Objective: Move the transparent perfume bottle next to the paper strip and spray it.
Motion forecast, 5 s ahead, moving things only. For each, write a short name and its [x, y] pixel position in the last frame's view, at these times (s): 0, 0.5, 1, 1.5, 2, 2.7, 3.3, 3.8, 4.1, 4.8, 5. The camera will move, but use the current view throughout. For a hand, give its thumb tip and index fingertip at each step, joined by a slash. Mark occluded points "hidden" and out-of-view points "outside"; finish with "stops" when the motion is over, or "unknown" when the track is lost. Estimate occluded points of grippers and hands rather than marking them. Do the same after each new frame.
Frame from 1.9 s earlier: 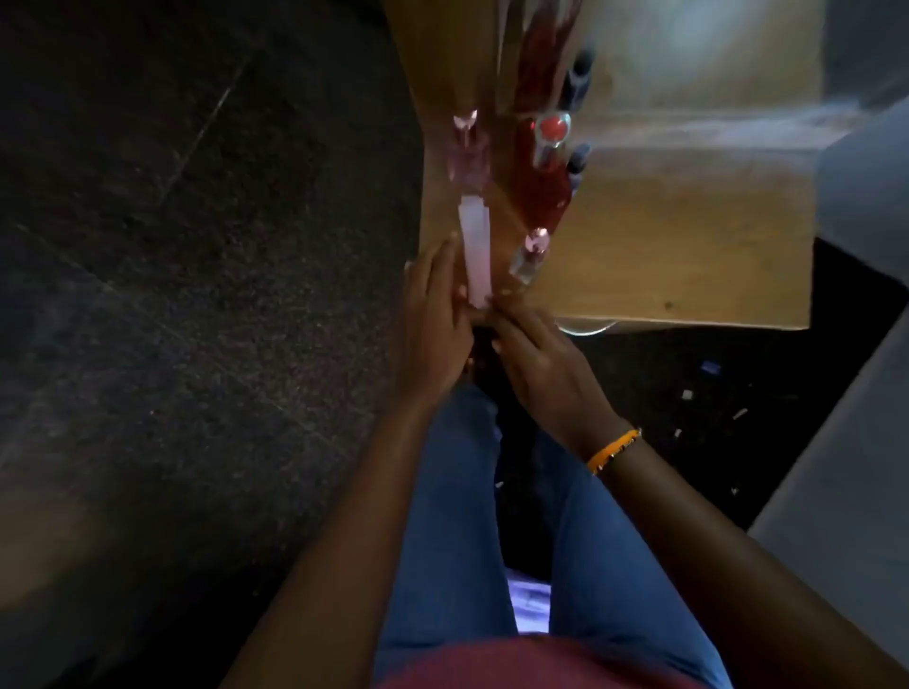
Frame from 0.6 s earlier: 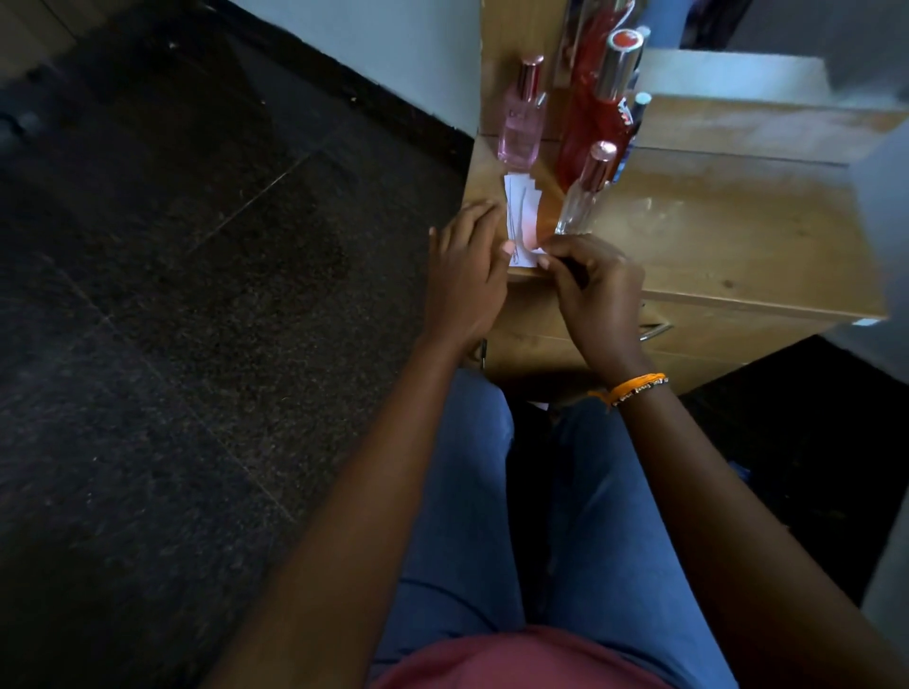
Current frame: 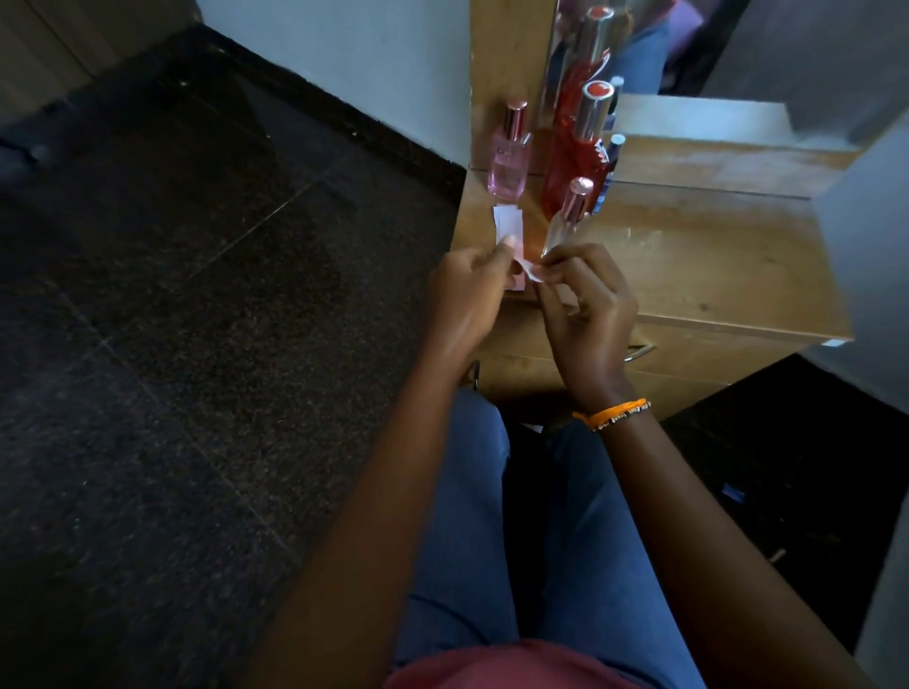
transparent perfume bottle: [562, 232] [562, 232] [565, 236] [580, 255] [562, 250] [662, 241] [685, 275] [706, 268] [741, 282] [729, 309] [739, 312]
rose-gold bottle cap: [577, 197] [577, 197] [575, 199] [616, 210] [624, 242] hidden hidden hidden hidden hidden hidden
white paper strip: [527, 266] [579, 285] [627, 269] [629, 278] [632, 288] [632, 288] [643, 274] [652, 262] [673, 248] [645, 260] [648, 278]
left hand: [507, 242]/[523, 266] [575, 289]/[572, 291] [578, 251]/[555, 202] [587, 258]/[597, 221] [568, 256]/[559, 218] [661, 224]/[657, 188] [633, 243]/[630, 225] [653, 238]/[658, 202] [685, 236]/[675, 225] [654, 244]/[651, 230] [665, 253]/[656, 232]
right hand: [540, 272]/[540, 278] [580, 283]/[595, 275] [628, 262]/[637, 253] [590, 217]/[610, 199] [618, 254]/[614, 228] [647, 254]/[678, 213] [666, 287]/[704, 249] [689, 276]/[715, 246] [756, 245]/[738, 235] [749, 266]/[715, 229] [763, 263]/[731, 226]

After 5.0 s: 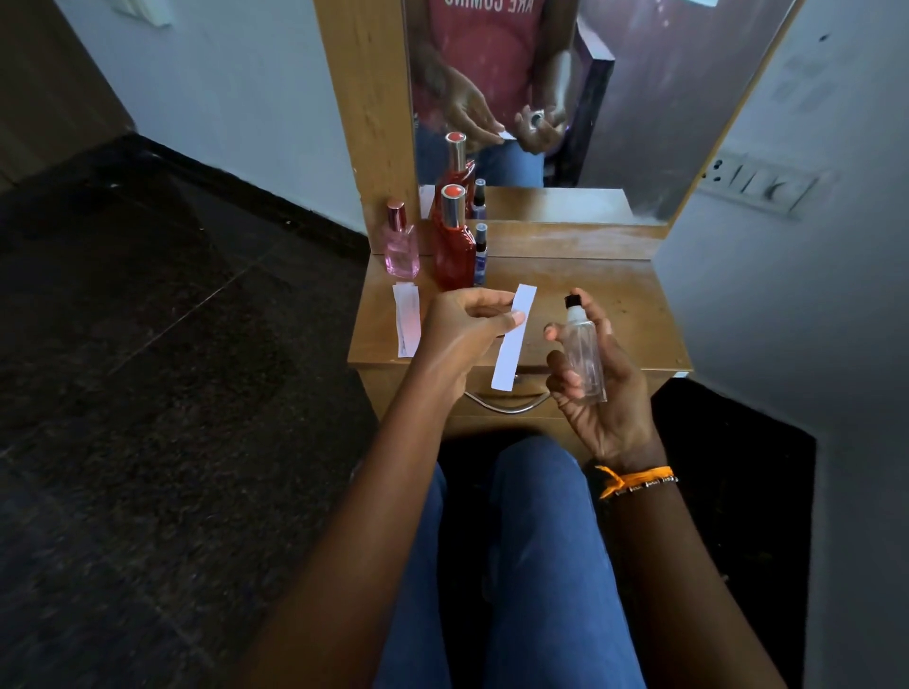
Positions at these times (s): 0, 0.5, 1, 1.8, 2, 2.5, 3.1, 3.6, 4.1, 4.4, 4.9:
transparent perfume bottle: [582, 358] [573, 365] [552, 324] [580, 329] [586, 338] [577, 337] [540, 351] [521, 370] [533, 354] [530, 348] [548, 299]
rose-gold bottle cap: hidden hidden hidden hidden [463, 327] [463, 327] [467, 318] [510, 345] [536, 301] [540, 301] [561, 262]
white paper strip: [513, 337] [514, 340] [519, 342] [526, 320] [532, 324] [540, 319] [530, 325] stops
left hand: [522, 315]/[515, 298] [522, 321]/[517, 309] [523, 323]/[521, 310] [531, 308]/[527, 301] [536, 299]/[535, 296] [526, 310]/[526, 295] [481, 322]/[475, 311] [527, 339]/[491, 284] [535, 386]/[544, 364] [535, 377]/[534, 354] [506, 346]/[500, 312]
right hand: [589, 318]/[563, 291] [573, 323]/[553, 300] [539, 328]/[532, 289] [565, 340]/[571, 295] [568, 350]/[573, 307] [562, 349]/[567, 307] [524, 359]/[528, 313] [497, 384]/[492, 311] [555, 296]/[533, 280] [531, 306]/[546, 270] [541, 309]/[551, 282]

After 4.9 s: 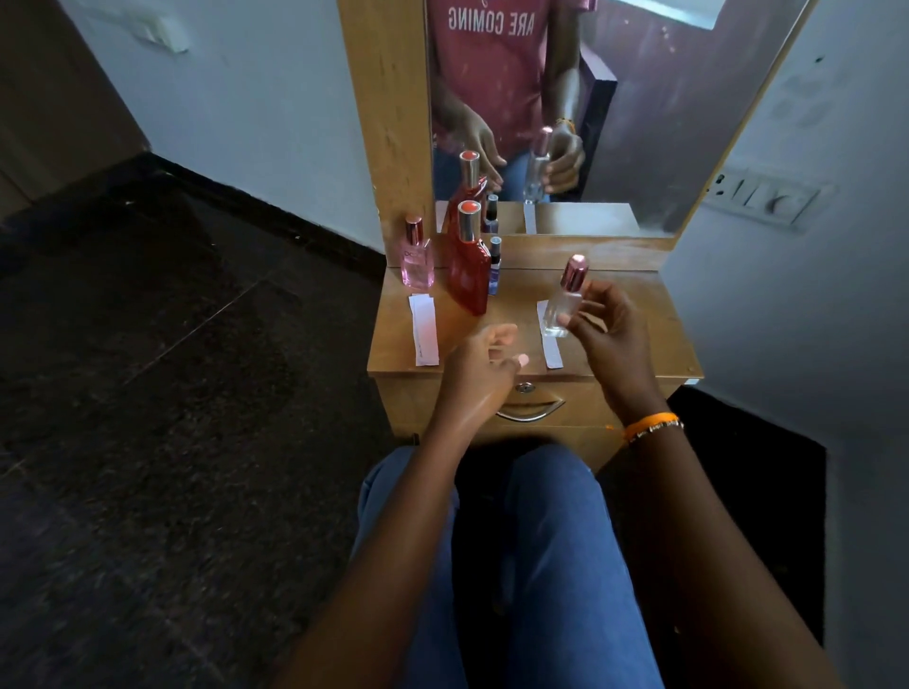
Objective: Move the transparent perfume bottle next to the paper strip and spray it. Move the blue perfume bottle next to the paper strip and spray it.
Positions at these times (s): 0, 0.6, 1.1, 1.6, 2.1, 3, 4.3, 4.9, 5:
transparent perfume bottle: [561, 308] [550, 292] stops
rose-gold bottle cap: [574, 273] [559, 259] stops
white paper strip: hidden hidden [426, 327] [422, 321] [429, 324] [425, 315] [582, 308] [580, 318] [579, 319]
left hand: [522, 354]/[515, 322] [496, 354]/[506, 335] [412, 354]/[419, 342] [412, 347]/[418, 330] [414, 350]/[415, 321] [417, 352]/[419, 321] [506, 352]/[511, 315] [485, 342]/[488, 309] [484, 340]/[486, 308]
right hand: [555, 318]/[564, 292] [552, 300]/[571, 266] [450, 338]/[445, 325] [427, 336]/[437, 331] [436, 336]/[438, 328] [432, 330]/[432, 329] [568, 327]/[567, 321] [505, 257]/[493, 240] [505, 257]/[491, 240]

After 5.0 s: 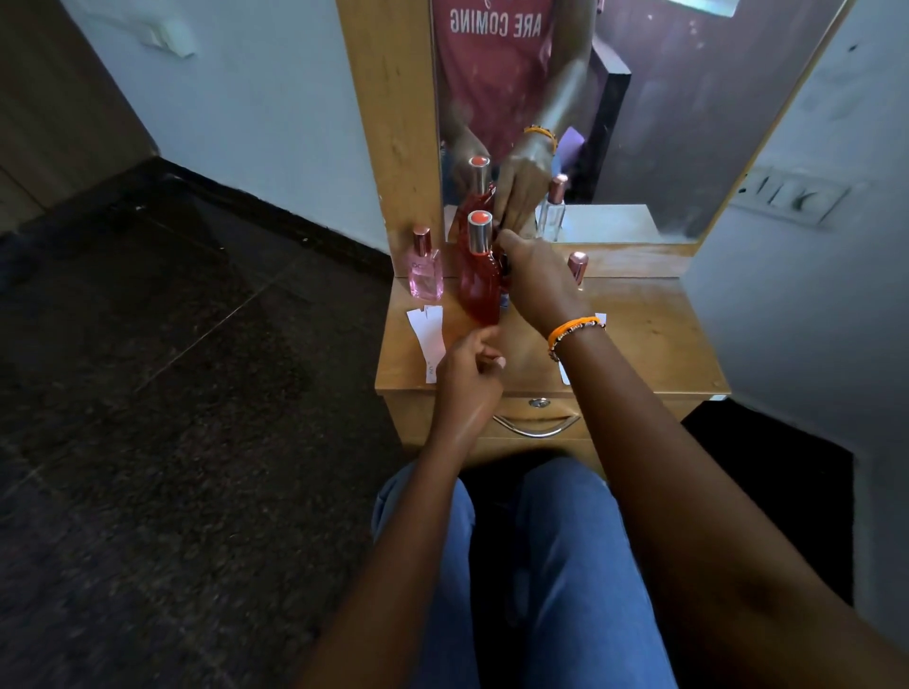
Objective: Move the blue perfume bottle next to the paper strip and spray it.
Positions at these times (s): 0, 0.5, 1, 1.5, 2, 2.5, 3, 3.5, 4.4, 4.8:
small blue perfume bottle: [504, 284] [526, 322] [523, 352] [511, 384] [470, 380] [529, 359] [618, 312] [631, 323] [612, 378] [600, 377]
white paper strip: [601, 320] [601, 320] [601, 320] [601, 320] [601, 320] [601, 320] [597, 350] [593, 371] [571, 367] [569, 377]
left hand: [496, 356]/[498, 322] [530, 347]/[518, 303] [541, 334]/[553, 324] [524, 342]/[542, 366] [479, 353]/[496, 342] [526, 341]/[530, 324] [562, 349]/[591, 341] [574, 356]/[576, 324] [556, 351]/[557, 329] [561, 361]/[561, 337]
right hand: [518, 268]/[503, 250] [544, 306]/[534, 282] [528, 319]/[542, 315] [526, 331]/[522, 327] [518, 341]/[505, 332] [535, 380]/[521, 343] [596, 323]/[606, 314] [600, 344]/[627, 353] [608, 348]/[581, 319] [608, 334]/[580, 325]

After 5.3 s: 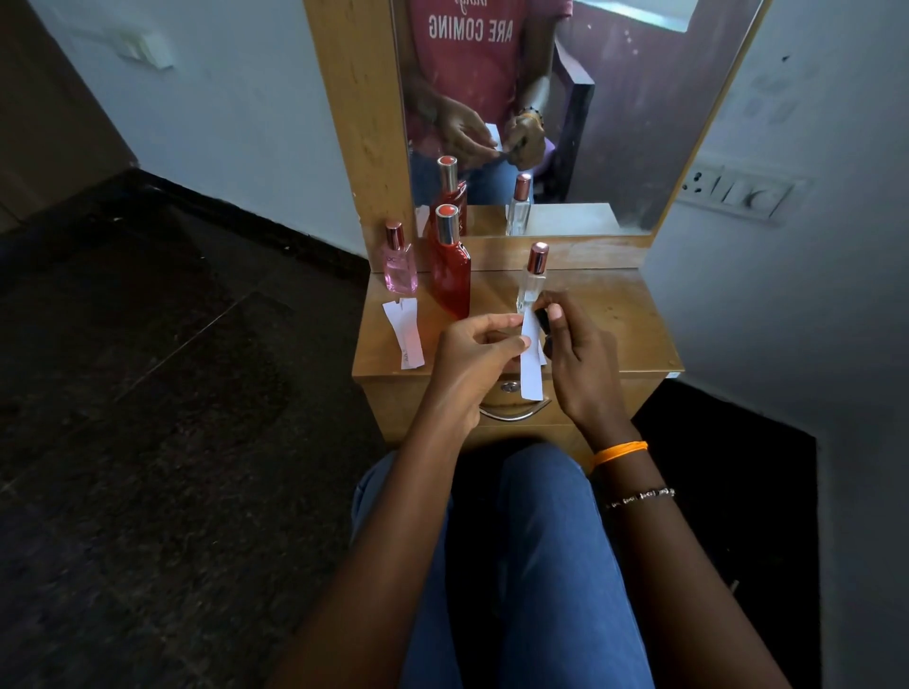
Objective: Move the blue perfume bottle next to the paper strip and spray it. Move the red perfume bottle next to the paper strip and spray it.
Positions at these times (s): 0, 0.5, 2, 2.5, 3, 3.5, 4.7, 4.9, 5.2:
small blue perfume bottle: [544, 325] [581, 344] [544, 366] [575, 343] [593, 302] [567, 285] stops
small clear plastic cap: hidden hidden hidden hidden [602, 266] [575, 256] stops
white paper strip: [531, 354] [537, 358] [562, 330] stops
white paper strip: hidden hidden hidden hidden hidden hidden [404, 323] [407, 325] [421, 315]
left hand: [526, 341]/[526, 318] [530, 339]/[524, 319] [537, 330]/[536, 339] [527, 324]/[539, 334] [539, 324]/[542, 326] [527, 324]/[538, 322] [397, 363]/[409, 346] [402, 360]/[407, 339] [402, 362]/[404, 340]
right hand: [554, 305]/[532, 307] [546, 345]/[578, 315] [514, 365]/[535, 314] [575, 342]/[561, 324] [588, 301]/[596, 274] [567, 290]/[566, 265] [407, 337]/[421, 326] [408, 337]/[416, 331] [423, 329]/[427, 333]

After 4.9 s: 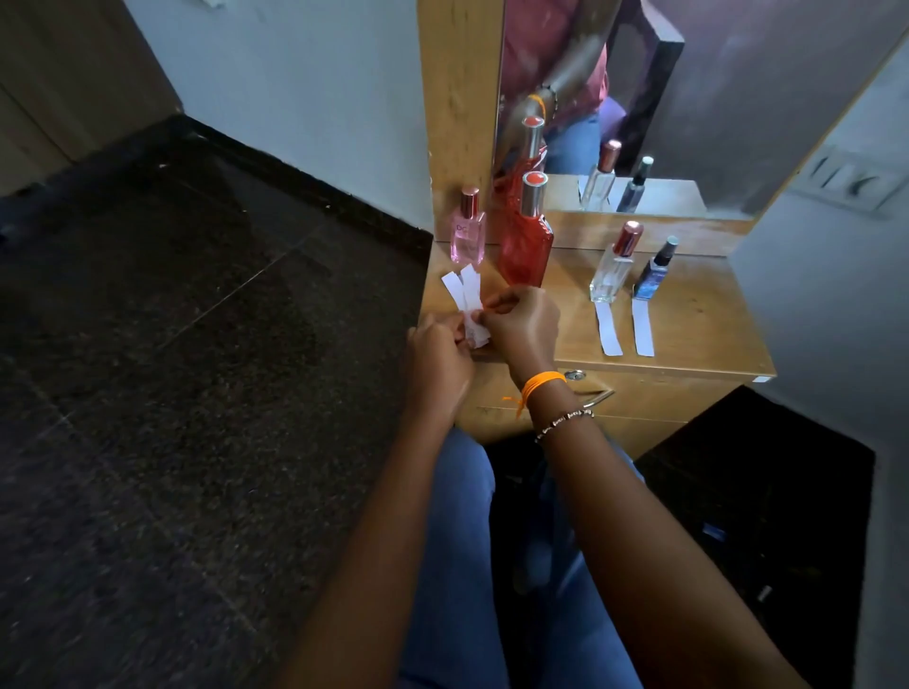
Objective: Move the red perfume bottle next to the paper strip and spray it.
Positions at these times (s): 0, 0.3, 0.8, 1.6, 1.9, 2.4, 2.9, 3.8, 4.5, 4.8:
large red perfume bottle: [525, 250] [525, 250] [525, 250] [610, 307] [599, 335] [615, 360] [610, 373] [614, 375] [616, 388] [619, 394]
silver cap with red top: [533, 193] [533, 193] [533, 193] [636, 268] [620, 275] [704, 263] [704, 309] [710, 332] stops
white paper strip: [473, 301] [492, 292] [537, 324] [535, 323] [546, 314] [568, 296] [568, 296] [568, 296] [554, 320] [562, 329]
left hand: [466, 337]/[471, 316] [465, 340]/[468, 317] [531, 325]/[535, 326] [533, 315]/[538, 311] [577, 279]/[591, 271] [655, 333]/[622, 313] [633, 332]/[620, 325] [595, 298]/[594, 301] [549, 307]/[549, 286] [561, 311]/[558, 299]
right hand: [473, 314]/[482, 308] [491, 307]/[497, 312] [540, 329]/[548, 339] [611, 323]/[632, 288] [601, 339]/[614, 306] [684, 235]/[697, 251] [694, 312]/[716, 278] [602, 378]/[644, 312] [602, 376]/[637, 305] [610, 368]/[638, 305]

